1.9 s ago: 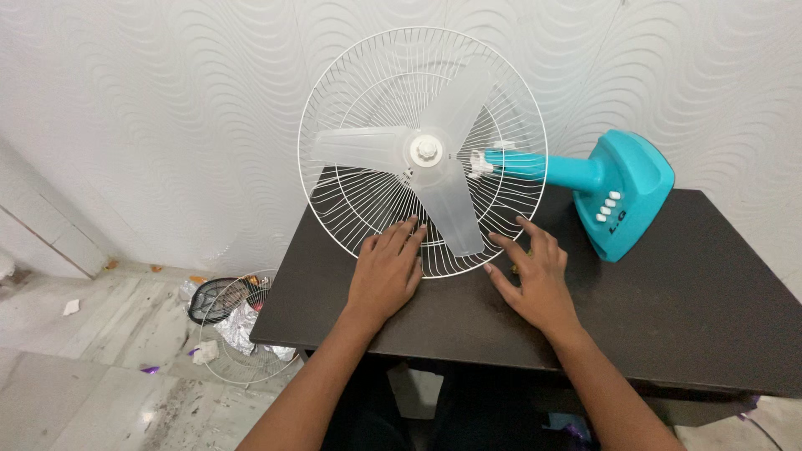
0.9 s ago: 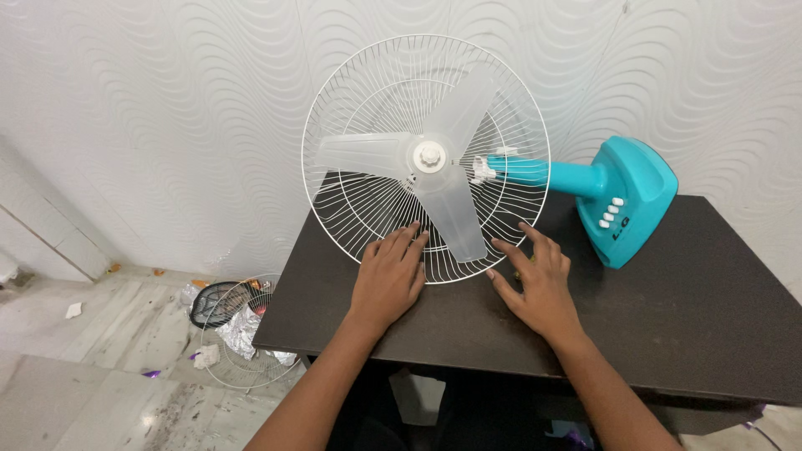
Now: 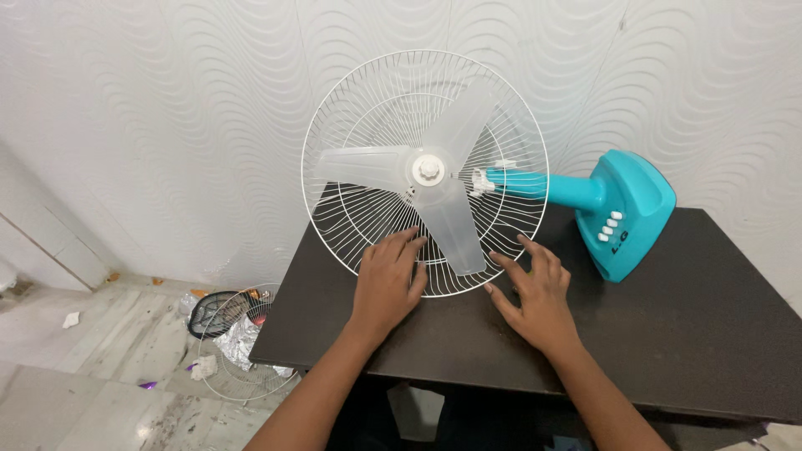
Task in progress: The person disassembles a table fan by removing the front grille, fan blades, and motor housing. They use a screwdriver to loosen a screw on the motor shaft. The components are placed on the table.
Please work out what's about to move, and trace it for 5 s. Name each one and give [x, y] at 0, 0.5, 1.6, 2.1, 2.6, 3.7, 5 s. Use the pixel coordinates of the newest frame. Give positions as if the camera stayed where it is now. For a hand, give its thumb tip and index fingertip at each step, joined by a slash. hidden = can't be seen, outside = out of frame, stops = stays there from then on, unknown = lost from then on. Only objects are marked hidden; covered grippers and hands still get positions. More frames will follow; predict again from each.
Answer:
translucent three-blade fan propeller: [430, 187] [430, 187] [441, 191] [437, 193] [449, 197] [429, 190] [423, 189]
white round blade cap: [429, 169] [433, 171] [434, 174] [441, 177] [441, 177] [437, 179] [437, 184]
teal table fan with white rear grille: [482, 182] [482, 182] [482, 182] [490, 184] [498, 183] stops
left hand: [422, 264]/[422, 239] [431, 186]/[424, 163] [433, 180]/[427, 166] [405, 196]/[369, 158] [427, 226]/[391, 176] [396, 229]/[419, 203] [404, 230]/[416, 206]
right hand: [489, 291]/[493, 256] [489, 295]/[492, 259] [489, 299]/[501, 259] [518, 293]/[512, 255] [533, 262]/[535, 225] [433, 191]/[440, 172] [428, 196]/[446, 178]

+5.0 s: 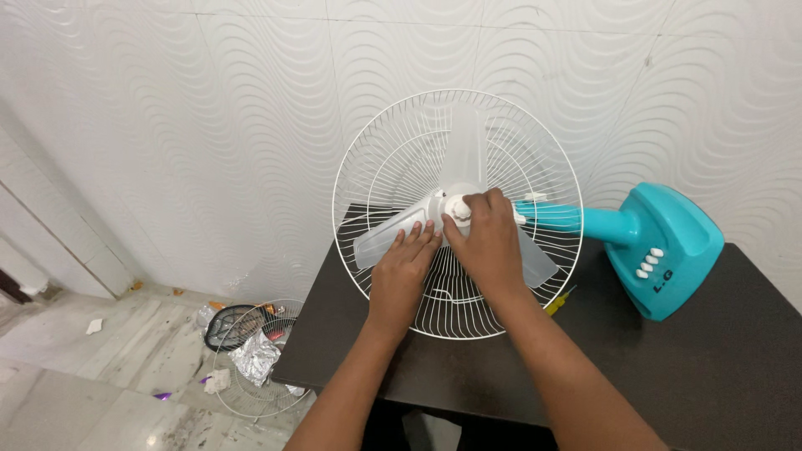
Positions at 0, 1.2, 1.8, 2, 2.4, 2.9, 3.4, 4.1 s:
left hand: [426, 252]/[438, 229] [429, 249]/[442, 230] [427, 251]/[439, 229] [426, 253]/[439, 230] [448, 256]/[440, 207] [448, 264]/[440, 211] stops
right hand: [450, 219]/[468, 202] [454, 213]/[473, 202] [447, 197]/[473, 220] [448, 200]/[476, 222] [464, 218]/[465, 184] [458, 217]/[457, 194] [449, 213]/[465, 199] [449, 233]/[467, 198]

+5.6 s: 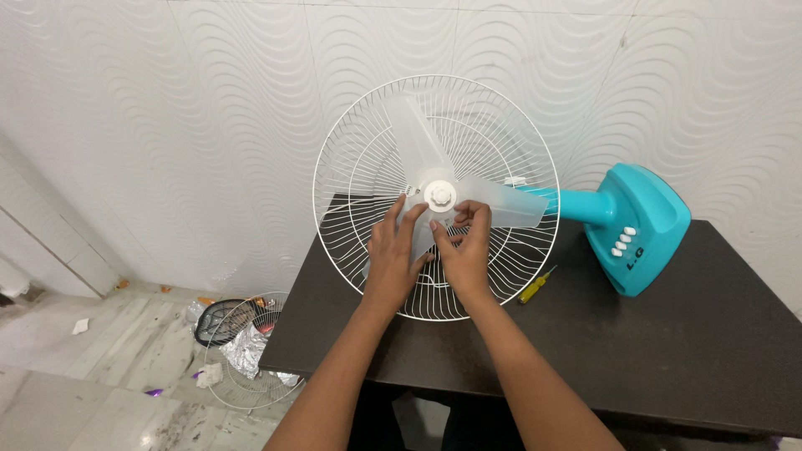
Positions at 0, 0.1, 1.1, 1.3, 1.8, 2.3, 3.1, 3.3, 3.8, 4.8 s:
left hand: [433, 260]/[424, 205] [431, 261]/[425, 206] [431, 259]/[421, 207] [431, 261]/[421, 204] [434, 259]/[424, 202] [447, 257]/[425, 190] [443, 231]/[438, 174] [443, 231]/[425, 185] [439, 241]/[430, 191] [444, 239]/[424, 186]

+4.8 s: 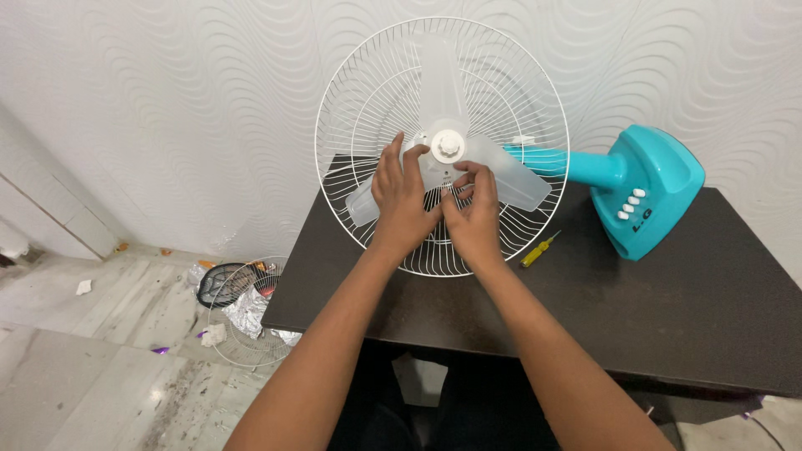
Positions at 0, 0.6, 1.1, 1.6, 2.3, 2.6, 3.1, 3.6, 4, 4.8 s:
translucent three-blade fan propeller: [446, 160] [446, 160] [446, 160] [446, 160] [446, 160] [446, 160] [446, 160] [446, 160] [446, 160] [448, 143]
white round blade cap: [447, 145] [450, 146] [447, 146] [447, 144] [451, 149] [456, 164] [442, 190] [407, 211] [393, 217] [339, 209]
left hand: [446, 200]/[426, 143] [440, 199]/[433, 146] [438, 202]/[432, 146] [440, 202]/[435, 150] [451, 202]/[451, 143] [450, 207]/[460, 164] [435, 219]/[446, 196] [400, 221]/[396, 193] [385, 229]/[386, 215] [339, 221]/[327, 213]
right hand: [443, 195]/[457, 161] [440, 194]/[464, 149] [438, 194]/[468, 144] [438, 197]/[464, 147] [443, 196]/[447, 165] [445, 208]/[450, 179] [462, 209]/[453, 202] [453, 211]/[449, 203] [420, 193]/[415, 194] [428, 185]/[422, 183]

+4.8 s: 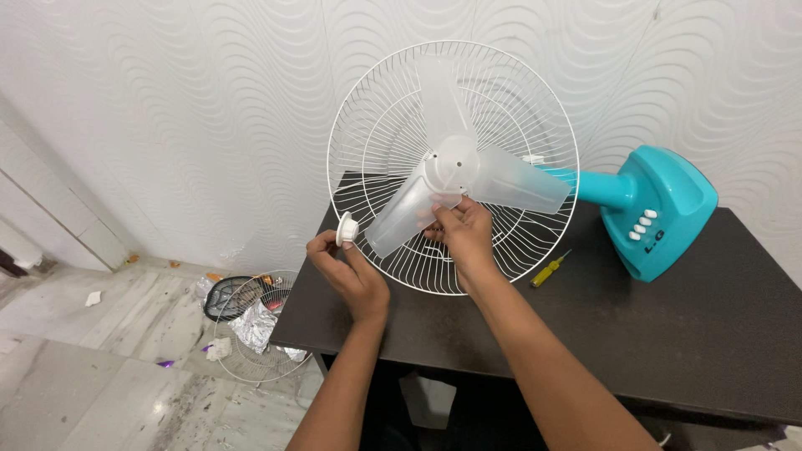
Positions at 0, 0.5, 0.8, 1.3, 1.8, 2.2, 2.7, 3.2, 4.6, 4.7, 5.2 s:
translucent three-blade fan propeller: [456, 167] [499, 174] [508, 241] [502, 255] [534, 229] [745, 195] outside [782, 293] [756, 293] stops
white round blade cap: [346, 229] [397, 233] [448, 251] [472, 263] [513, 259] [723, 235] outside [772, 307] [681, 307] stops
left hand: [346, 241]/[334, 233] [392, 247]/[388, 239] [438, 264]/[438, 257] [459, 279]/[461, 273] [466, 282]/[465, 267] [523, 295]/[530, 279] [559, 321]/[566, 310] [511, 300]/[529, 287] [501, 303]/[494, 272] [487, 293]/[477, 264] [447, 303]/[432, 293]
right hand: [435, 205]/[428, 202] [508, 217]/[495, 206] [525, 280]/[517, 255] [494, 281]/[482, 274] [513, 256]/[510, 249] [726, 231]/[715, 223] outside [776, 301]/[769, 306] [603, 293]/[615, 296] [562, 288]/[575, 285] [509, 279]/[518, 273]

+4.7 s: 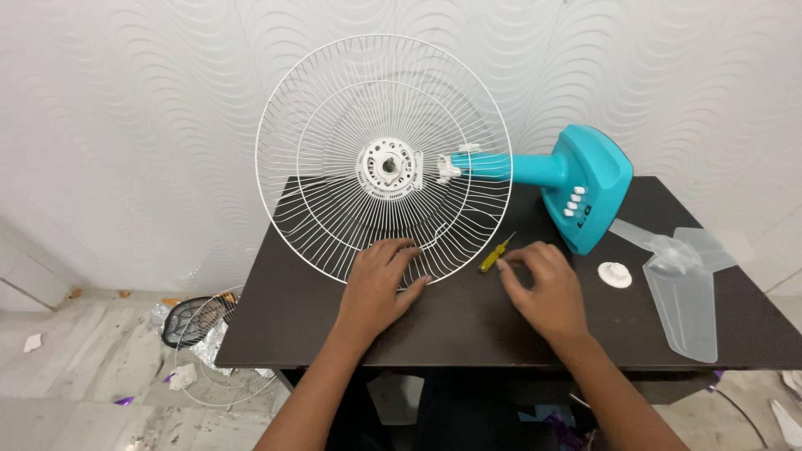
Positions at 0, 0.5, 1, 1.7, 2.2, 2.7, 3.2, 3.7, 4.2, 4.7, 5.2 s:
left hand: [430, 281]/[418, 253] [394, 295]/[379, 287] [410, 313]/[385, 311] [384, 204]/[361, 171] [387, 206]/[360, 176] [391, 203]/[360, 183] [379, 208]/[355, 179] stops
right hand: [501, 267]/[513, 262] [454, 264]/[462, 258] [454, 263]/[468, 270] [447, 269]/[468, 276] [442, 272]/[459, 278] [426, 265]/[445, 268] [383, 230]/[386, 197] [386, 229]/[381, 198] [389, 229]/[384, 200] [388, 228]/[386, 198] [387, 227]/[390, 198]

